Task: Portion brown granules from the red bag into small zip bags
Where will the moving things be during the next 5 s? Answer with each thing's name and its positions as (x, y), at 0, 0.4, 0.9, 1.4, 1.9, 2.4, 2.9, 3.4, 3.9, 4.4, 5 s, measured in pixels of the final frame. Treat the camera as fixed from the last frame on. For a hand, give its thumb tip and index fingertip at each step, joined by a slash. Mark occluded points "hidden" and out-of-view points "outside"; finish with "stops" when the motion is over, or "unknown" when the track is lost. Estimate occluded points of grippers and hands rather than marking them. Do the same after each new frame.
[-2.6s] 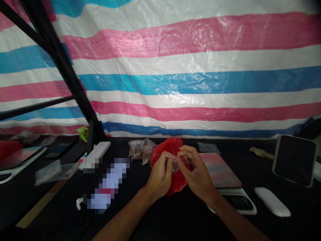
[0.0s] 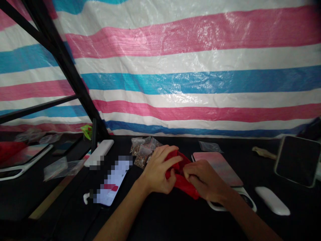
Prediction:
red plastic bag: (182, 175) (177, 180) (178, 191) (180, 190) (183, 192) (177, 191) (177, 191) (177, 191) (177, 191) (175, 191) (179, 193)
small clear zip bag: hidden hidden hidden hidden hidden (206, 143) (176, 151) (174, 155) (163, 150) (166, 163) (169, 173)
small clear measuring cup: hidden hidden (180, 175) (180, 175) (180, 175) (180, 175) (180, 175) (180, 175) (180, 175) (187, 168) (188, 180)
empty clear zip bag: (210, 147) (210, 147) (210, 147) (210, 147) (210, 147) (209, 145) (179, 158) hidden hidden hidden hidden
left hand: (171, 172)/(183, 159) (172, 187)/(173, 190) (177, 215)/(169, 182) (173, 200)/(176, 167) (176, 187)/(181, 174) (176, 151)/(178, 151) (173, 149)/(175, 140) (177, 154)/(176, 142) (171, 151)/(171, 142) (173, 184)/(173, 166) (172, 189)/(171, 176)
right hand: (189, 178)/(194, 186) (189, 194)/(195, 198) (190, 179)/(191, 184) (198, 183)/(187, 174) (207, 148)/(198, 141) (207, 141)/(203, 141) (174, 147)/(171, 147) (178, 152)/(176, 153) (186, 168)/(184, 167) (194, 174)/(186, 175) (190, 184)/(184, 181)

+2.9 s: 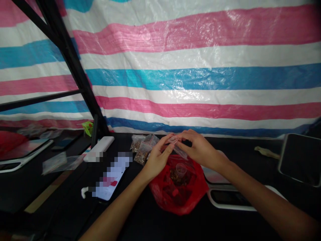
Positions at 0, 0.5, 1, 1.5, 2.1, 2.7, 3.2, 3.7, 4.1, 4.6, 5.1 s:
red plastic bag: (179, 185) (179, 185) (179, 185) (176, 184) (180, 187) (178, 178) (176, 176) (176, 173) (175, 176) stops
small clear zip bag: (177, 145) (175, 150) (164, 145) (167, 159) (170, 169) (166, 155) (166, 155) (166, 153) (167, 154) stops
small clear measuring cup: (181, 171) (181, 171) (181, 171) (188, 164) (189, 176) (182, 172) (182, 167) (182, 159) (185, 151) (175, 153) (177, 151)
left hand: (174, 144)/(176, 135) (178, 148)/(177, 137) (172, 145)/(172, 137) (174, 179)/(174, 161) (172, 184)/(172, 172) (171, 165)/(174, 157) (169, 166)/(175, 156) (168, 165)/(173, 151) (172, 157)/(174, 142) (174, 156)/(174, 151) (177, 157)/(176, 151)
right hand: (176, 142)/(172, 142) (179, 147)/(177, 147) (187, 163)/(185, 162) (195, 170)/(187, 170) (191, 180)/(185, 176) (185, 178)/(182, 170) (183, 172)/(181, 165) (184, 169)/(181, 162) (180, 155)/(181, 147) (182, 158)/(171, 148) (182, 156)/(175, 147)

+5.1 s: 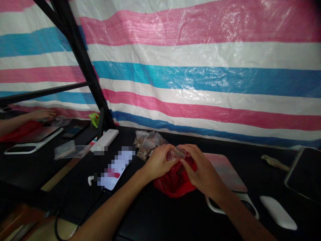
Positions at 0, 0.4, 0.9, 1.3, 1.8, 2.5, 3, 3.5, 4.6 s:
red plastic bag: (175, 178) (175, 178) (175, 178) (175, 178) (176, 183) (177, 177) (174, 173) stops
small clear zip bag: (171, 155) (172, 156) (176, 161) (174, 161) (174, 166) (171, 157) (168, 154) (167, 153) (165, 151)
small clear measuring cup: (180, 153) (179, 156) (181, 160) (179, 160) (187, 163) (186, 159) (185, 162) (183, 162) (181, 165)
left hand: (178, 158)/(178, 152) (176, 159)/(177, 152) (184, 166)/(179, 159) (184, 165)/(179, 158) (179, 178)/(176, 166) (170, 166)/(174, 159) (168, 160)/(170, 154) (170, 159)/(170, 154) (172, 153)/(169, 153)
right hand: (184, 159)/(178, 149) (181, 160)/(176, 152) (183, 162)/(177, 157) (182, 163)/(174, 155) (196, 164)/(184, 163) (190, 161)/(183, 156) (193, 166)/(181, 161) (191, 166)/(185, 163) (188, 171)/(179, 165)

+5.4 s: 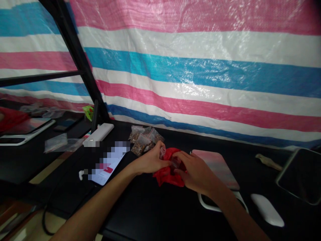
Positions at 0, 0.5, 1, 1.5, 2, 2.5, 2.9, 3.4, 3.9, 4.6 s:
red plastic bag: (170, 169) (171, 166) (171, 163) (173, 165) (177, 183) stops
small clear zip bag: (162, 151) (162, 149) (160, 148) (164, 150) (167, 155) (168, 155) (159, 149) (165, 153) (174, 158) (212, 160)
small clear measuring cup: (176, 163) (179, 161) (178, 162) (178, 163) (178, 154) (176, 155) (178, 162) (177, 173) stops
left hand: (172, 163)/(166, 152) (171, 159)/(166, 150) (165, 153)/(163, 147) (173, 161)/(168, 148) (171, 156)/(173, 153) (178, 160)/(174, 155) (164, 147)/(163, 145) (172, 150)/(169, 151) (168, 152)/(175, 139) (159, 150)/(161, 154)
right hand: (178, 169)/(173, 162) (182, 165)/(179, 163) (184, 169)/(177, 163) (183, 168)/(178, 164) (181, 160)/(174, 148) (180, 159)/(171, 146) (180, 164)/(172, 159) (175, 160)/(176, 153) (177, 158)/(175, 148) (218, 150)/(214, 150)

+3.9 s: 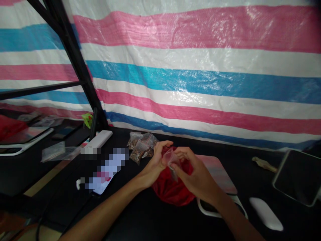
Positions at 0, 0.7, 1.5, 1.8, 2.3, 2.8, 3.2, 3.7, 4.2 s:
small clear zip bag: (171, 163) (208, 164) (207, 162) (200, 150) (172, 163) (168, 164) (169, 163) (172, 166) (150, 141)
left hand: (164, 157)/(172, 144) (157, 156)/(159, 160) (162, 157)/(167, 156) (168, 154)/(169, 155) (173, 155)/(174, 158) (172, 156)/(170, 158) (173, 156)/(172, 159) (173, 155)/(172, 161) (151, 142)/(147, 138)
right hand: (174, 163)/(172, 153) (213, 154)/(210, 154) (215, 167)/(200, 155) (200, 154)/(196, 144) (180, 156)/(180, 142) (176, 156)/(175, 160) (177, 155)/(177, 159) (176, 157)/(175, 161) (178, 154)/(174, 150)

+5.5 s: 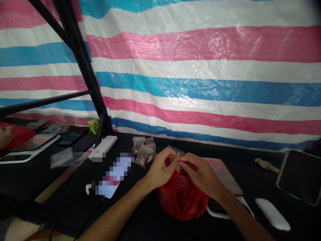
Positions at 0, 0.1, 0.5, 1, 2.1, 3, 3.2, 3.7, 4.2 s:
red plastic bag: (183, 191) (183, 191) (183, 191) (180, 188) (176, 184) (178, 185) (178, 185) (178, 184) (179, 189)
empty clear zip bag: (178, 164) (178, 164) (181, 163) (183, 157) (175, 162) (174, 160) (176, 158) (199, 142) hidden
left hand: (179, 158)/(177, 162) (178, 159)/(177, 163) (177, 163)/(177, 166) (167, 179)/(171, 172) (172, 173)/(177, 155) (180, 178)/(176, 164) (181, 174)/(173, 163) (168, 149)/(170, 157) (170, 154)/(172, 159)
right hand: (181, 163)/(177, 165) (181, 163)/(177, 167) (185, 157)/(181, 149) (183, 160)/(184, 142) (178, 165)/(177, 155) (184, 160)/(180, 158) (187, 158)/(183, 157) (209, 143)/(210, 144) (193, 153)/(192, 150)

